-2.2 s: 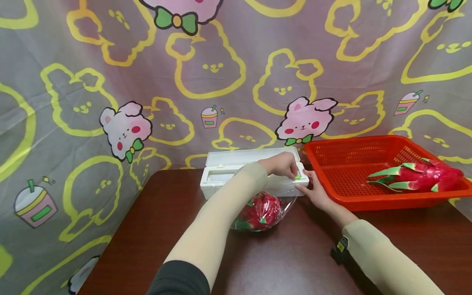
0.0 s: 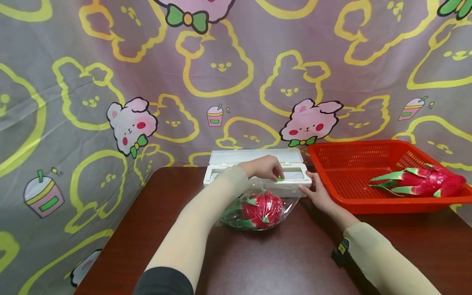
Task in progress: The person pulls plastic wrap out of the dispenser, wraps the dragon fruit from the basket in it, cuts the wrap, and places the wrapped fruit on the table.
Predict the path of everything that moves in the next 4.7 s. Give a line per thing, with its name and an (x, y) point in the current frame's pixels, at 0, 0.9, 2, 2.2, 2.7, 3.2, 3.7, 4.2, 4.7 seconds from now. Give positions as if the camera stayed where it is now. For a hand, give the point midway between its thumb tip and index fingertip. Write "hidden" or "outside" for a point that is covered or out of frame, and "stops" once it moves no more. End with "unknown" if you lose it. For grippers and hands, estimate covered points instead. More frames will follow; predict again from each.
green slide cutter: (280, 179) (260, 179) (232, 179) (231, 179) (229, 179) (227, 179) (209, 179) (208, 179) hidden
left hand: (280, 181) (259, 180) (232, 181) (231, 181) (230, 181) (227, 181) (210, 180) (208, 180) (213, 178)

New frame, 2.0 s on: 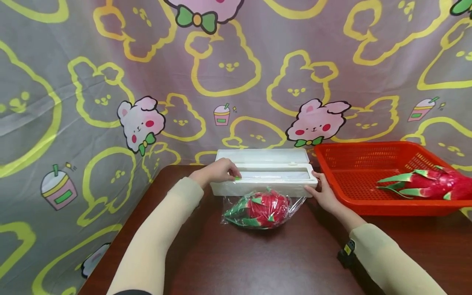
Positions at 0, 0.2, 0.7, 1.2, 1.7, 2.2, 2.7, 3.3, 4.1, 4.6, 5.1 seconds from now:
green slide cutter: (238, 178) (237, 178) (235, 178) (233, 178) (215, 177) (214, 178) hidden hidden hidden (213, 179) (213, 179)
left hand: (237, 180) (237, 179) (236, 180) (233, 179) (216, 179) (214, 178) (219, 176) (226, 183) (226, 191) (236, 205) (249, 211)
right hand: (309, 181) (309, 181) (309, 181) (309, 181) (310, 181) (310, 180) (309, 179) (305, 182) (306, 185) (295, 191) (276, 199)

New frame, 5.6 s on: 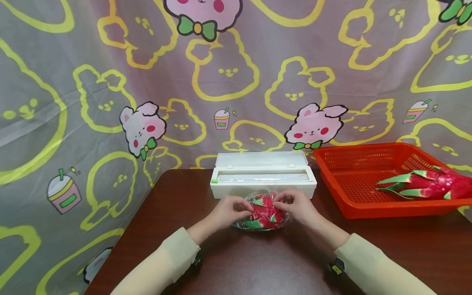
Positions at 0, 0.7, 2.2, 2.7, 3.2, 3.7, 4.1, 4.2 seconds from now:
left hand: (252, 213) (236, 212) (256, 209) (257, 204) (260, 201) (262, 200) (258, 196) (253, 198)
right hand: (274, 204) (289, 209) (274, 202) (271, 199) (273, 199) (273, 207) (276, 207) (277, 208)

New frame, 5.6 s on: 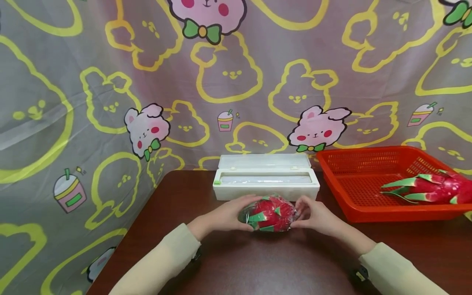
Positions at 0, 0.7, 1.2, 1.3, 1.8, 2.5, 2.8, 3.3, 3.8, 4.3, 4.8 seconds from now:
dragon fruit: (268, 215) (268, 214) (268, 212) (267, 212) (269, 213) (271, 214) (272, 215) (272, 214) (256, 215) (229, 214) (196, 207)
clear plastic wrap sheet: (269, 214) (269, 213) (268, 212) (267, 212) (269, 213) (272, 213) (273, 214) (273, 213) (258, 214) (230, 214) (197, 206)
left hand: (258, 214) (262, 213) (262, 210) (262, 210) (262, 212) (270, 213) (272, 214) (272, 215) (255, 214) (227, 213) (195, 207)
right hand: (294, 217) (292, 219) (291, 216) (290, 217) (289, 221) (284, 209) (284, 209) (283, 209) (285, 206) (285, 204) (280, 199)

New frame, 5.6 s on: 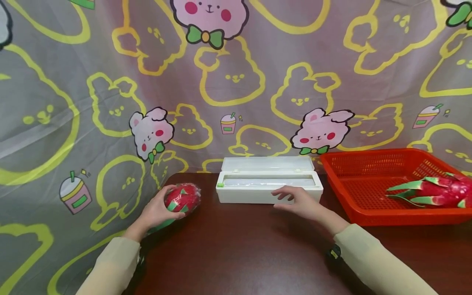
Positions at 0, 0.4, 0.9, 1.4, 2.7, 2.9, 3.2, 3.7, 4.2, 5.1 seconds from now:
left hand: (179, 199) (178, 199) (179, 199) (206, 187) (235, 183) (234, 182) (234, 181) (235, 179) (234, 179) (233, 173)
right hand: (272, 201) (272, 199) (270, 192) (283, 182) (302, 181) (301, 182) (300, 180) (299, 179) (301, 177) (301, 171)

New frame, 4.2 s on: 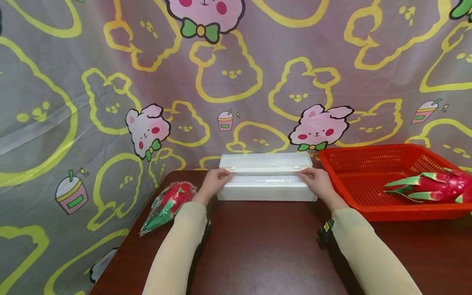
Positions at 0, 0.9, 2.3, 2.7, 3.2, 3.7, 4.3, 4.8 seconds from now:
clear plastic wrap sheet: (265, 177) (265, 174) (264, 165) (264, 162) (265, 158) (266, 154) (266, 150) (266, 147)
left hand: (232, 176) (231, 171) (225, 154) (225, 146) (224, 137) (223, 130) (220, 121) (220, 115)
right hand: (299, 174) (299, 168) (301, 149) (302, 142) (305, 133) (307, 127) (310, 118) (312, 112)

